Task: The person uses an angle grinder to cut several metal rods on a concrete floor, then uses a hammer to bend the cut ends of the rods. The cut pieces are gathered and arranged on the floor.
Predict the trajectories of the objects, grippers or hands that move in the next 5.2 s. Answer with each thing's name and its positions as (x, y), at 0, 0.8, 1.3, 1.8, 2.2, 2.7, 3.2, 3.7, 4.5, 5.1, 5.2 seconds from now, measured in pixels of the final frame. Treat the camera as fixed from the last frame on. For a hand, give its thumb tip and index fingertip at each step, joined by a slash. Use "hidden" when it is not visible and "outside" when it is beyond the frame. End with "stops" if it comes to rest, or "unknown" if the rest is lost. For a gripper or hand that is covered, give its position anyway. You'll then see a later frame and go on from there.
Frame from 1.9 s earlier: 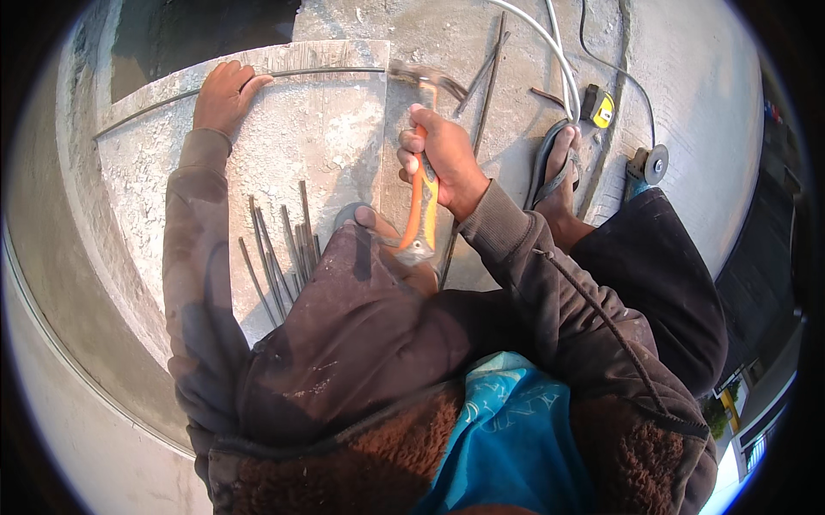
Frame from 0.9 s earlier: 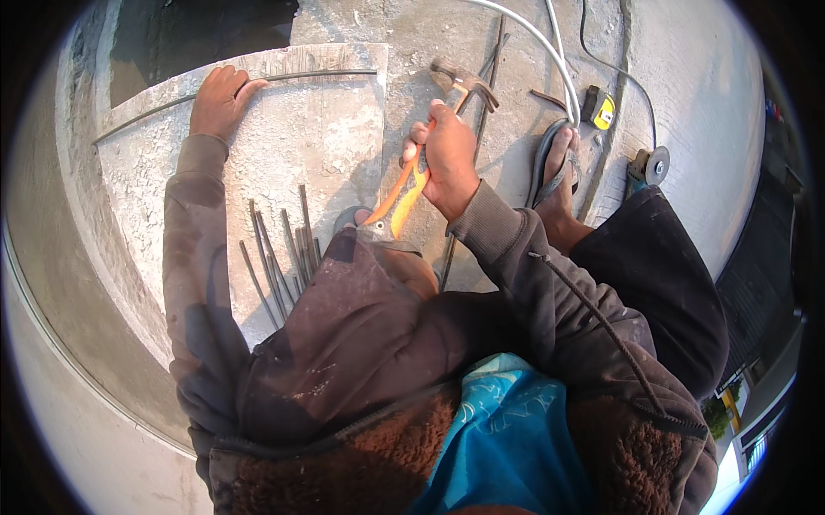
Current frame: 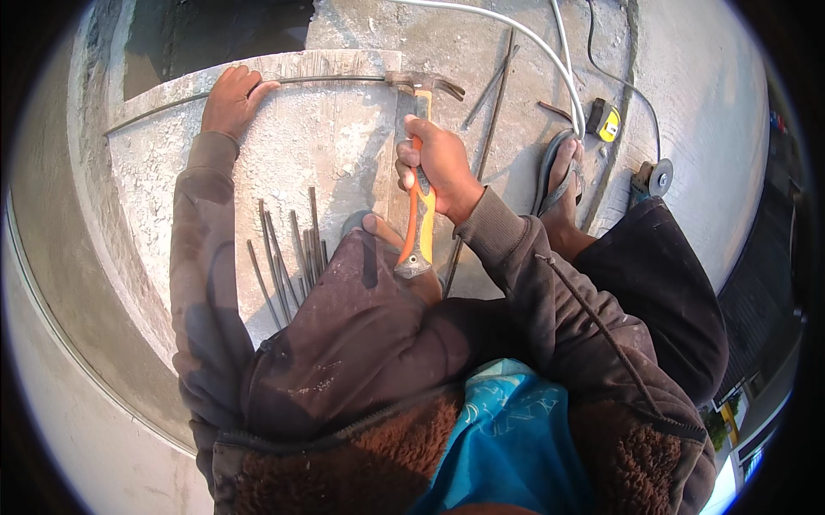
claw hammer with orange handle: (420, 174) (429, 166) (596, 106) (713, 187) (675, 155) (685, 151) (695, 149) (691, 157) (667, 198) (611, 214) (601, 212)
cut steel rod: (245, 86) (241, 85) (240, 87) outside stops
cut steel rod: hidden hidden hidden hidden hidden hidden hidden (281, 238) (249, 132) (282, 85) (272, 93)
long rusty steel rod: (485, 154) (485, 154) (485, 154) (485, 154) (476, 201) (535, 132) (603, 266) stops
left hand: (272, 86)/(255, 85) (271, 87)/(252, 85) (277, 86)/(263, 79) (483, 126)/(450, 114) (445, 115)/(432, 126) (493, 139)/(481, 136) (414, 234)/(396, 249) (274, 189)/(266, 187) (511, 106)/(470, 88) (460, 111)/(435, 96) (453, 109)/(429, 94)
right hand: (412, 119)/(410, 131) (421, 118)/(420, 134) (627, 60)/(599, 66) (765, 159)/(756, 157) (720, 108)/(717, 127) (725, 107)/(722, 132) (733, 112)/(731, 126) (725, 107)/(717, 119) (701, 153)/(688, 164) (641, 163)/(629, 177) (630, 161)/(619, 175)

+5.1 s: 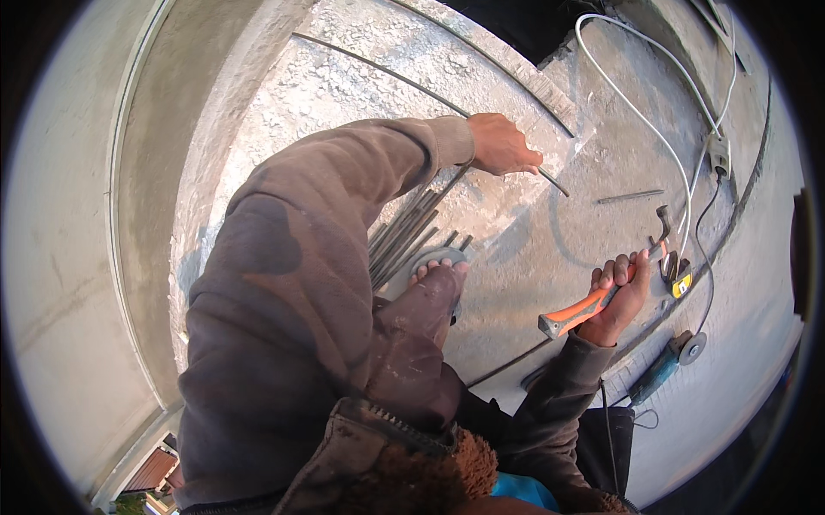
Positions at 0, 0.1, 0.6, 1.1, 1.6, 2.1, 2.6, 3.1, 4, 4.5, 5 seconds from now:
claw hammer with orange handle: (611, 291) (604, 288) (590, 283) (519, 276) (516, 278) (529, 287) (525, 283) (515, 278) (496, 272) (502, 273) (509, 273)
cut steel rod: (441, 99) (433, 99) (434, 99) (438, 111) (441, 115) (436, 117) (435, 114) (434, 114) (430, 112) (425, 108) (421, 107)
left hand: (530, 173)/(520, 161) (526, 170)/(517, 158) (521, 173)/(512, 161) (506, 170)/(497, 158) (495, 167)/(489, 158) (485, 168)/(484, 159) stops
right hand: (646, 252)/(633, 261) (638, 250)/(626, 259) (620, 248)/(608, 255) (555, 245)/(537, 250) (552, 250)/(537, 260) (562, 258)/(547, 261) (559, 261)/(545, 262) (545, 247)/(531, 253) (528, 240)/(513, 247) (522, 242)/(507, 249) (533, 236)/(519, 245)

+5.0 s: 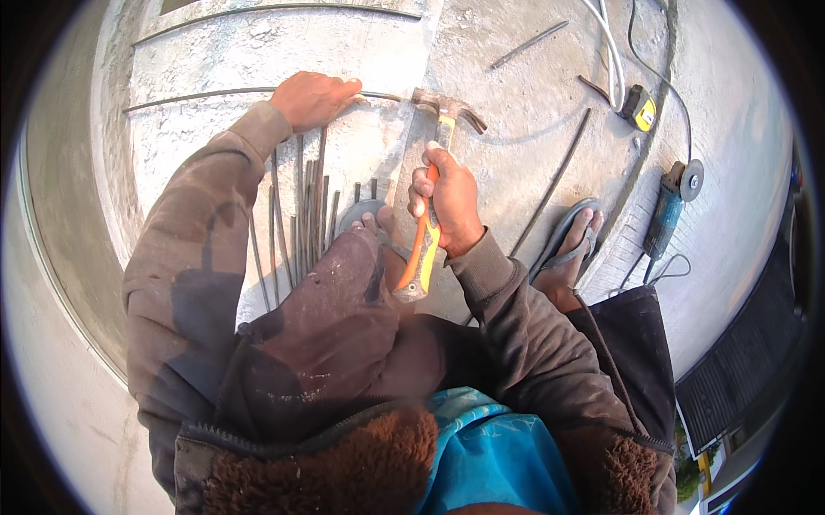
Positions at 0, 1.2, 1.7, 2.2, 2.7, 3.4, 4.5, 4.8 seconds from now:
claw hammer with orange handle: (433, 196) (448, 92) (356, 173) (296, 258) (292, 236) (285, 211) (282, 328) (279, 353)
cut steel rod: (262, 89) (208, 210) stops
long U-shaped bent steel rod: hidden (351, 439) (351, 439) (351, 439) (351, 439) (378, 440) (357, 457) (366, 457)
cut steel rod: hidden (350, 270) (350, 270) (350, 270) (364, 337) (352, 316) stops
left hand: (353, 99)/(350, 89) (272, 239)/(250, 234) (311, 292)/(294, 290) (301, 333)/(295, 327) (373, 370)/(359, 366) (385, 390)/(381, 386) (447, 402)/(451, 409) (463, 392)/(468, 394)
right hand: (438, 144)/(429, 160) (432, 24)/(428, 44) (296, 173)/(320, 172) (301, 268)/(284, 265) (300, 252)/(289, 244) (284, 243)/(274, 235) (290, 340)/(280, 333) (303, 360)/(295, 362)

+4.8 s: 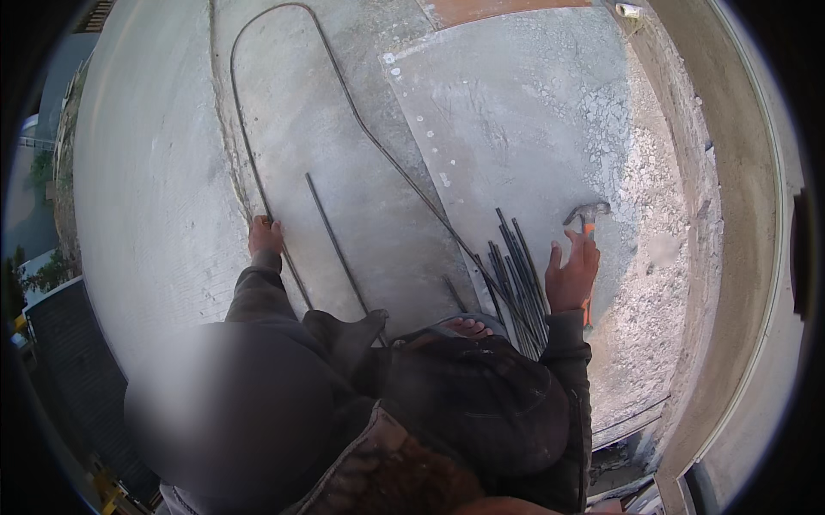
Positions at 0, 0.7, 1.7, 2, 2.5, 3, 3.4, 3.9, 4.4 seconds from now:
claw hammer with orange handle: (588, 261) (591, 265) (591, 265) (579, 266) (582, 320) (496, 458) (491, 483) (510, 473) (520, 478)
long U-shaped bent steel rod: (290, 5) (171, 19) (372, 81) hidden hidden hidden hidden hidden hidden
bundle of cut steel rods: (520, 290) (520, 290) (520, 290) (520, 290) (520, 290) (520, 290) (520, 290) (538, 312) (522, 317)
left hand: (277, 223)/(267, 221) (233, 218)/(244, 221) (584, 230)/(587, 225) (568, 302)/(585, 301) (561, 337)/(572, 340) (564, 415)/(574, 420) (564, 356)/(573, 347) (521, 373)/(560, 354) (518, 357)/(539, 333)
right hand: (551, 249)/(562, 237) (443, 229)/(444, 216) (665, 355)/(676, 341) (616, 452)/(624, 447) (560, 419)/(585, 414) (481, 463)/(479, 456) (490, 482)/(489, 473) (510, 472)/(507, 465) (521, 478)/(518, 471)

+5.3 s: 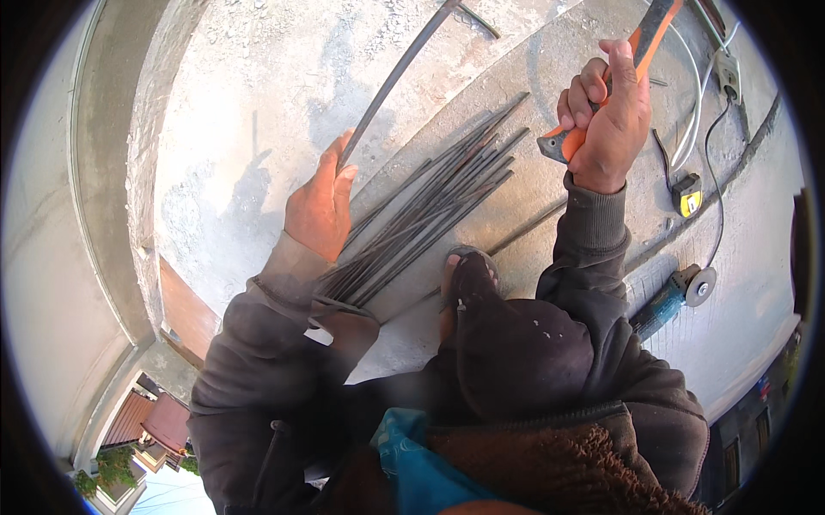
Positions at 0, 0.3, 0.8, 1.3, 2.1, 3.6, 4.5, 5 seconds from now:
claw hammer with orange handle: (632, 64) (670, 111) (673, 157) (626, 184) (450, 137) (430, 211) (430, 213) (414, 201)
cut steel rod: (346, 154) (364, 80) (383, 12) (344, 13) (343, 5) (353, 17) (358, 23) (347, 25)
left hand: (354, 174)/(352, 139) (379, 89)/(420, 67) (415, 48)/(433, 38) (373, 47)/(385, 41) (385, 41)/(397, 39) (385, 45)/(396, 41) (384, 52)/(391, 47) (370, 43)/(381, 39)
right hand: (621, 51)/(601, 50) (663, 107)/(638, 100) (667, 157)/(658, 135) (610, 183)/(614, 160) (437, 131)/(454, 105) (435, 209)/(438, 192) (434, 205)/(433, 192) (425, 190)/(418, 183)

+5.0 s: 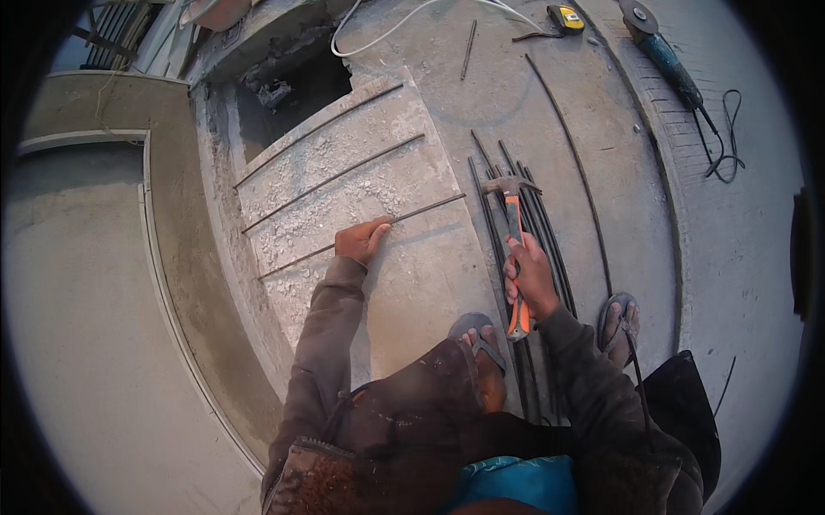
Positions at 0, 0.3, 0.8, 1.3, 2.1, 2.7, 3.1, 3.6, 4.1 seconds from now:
claw hammer with orange handle: (517, 255) (514, 259) (561, 232) (503, 264) (539, 240) (526, 250) (493, 270) (499, 265) (503, 262)
right hand: (511, 240)/(505, 245) (515, 238)/(506, 240) (548, 214)/(540, 220) (504, 244)/(503, 254) (528, 230)/(524, 243) (511, 239)/(509, 250) (488, 254)/(489, 265) stops

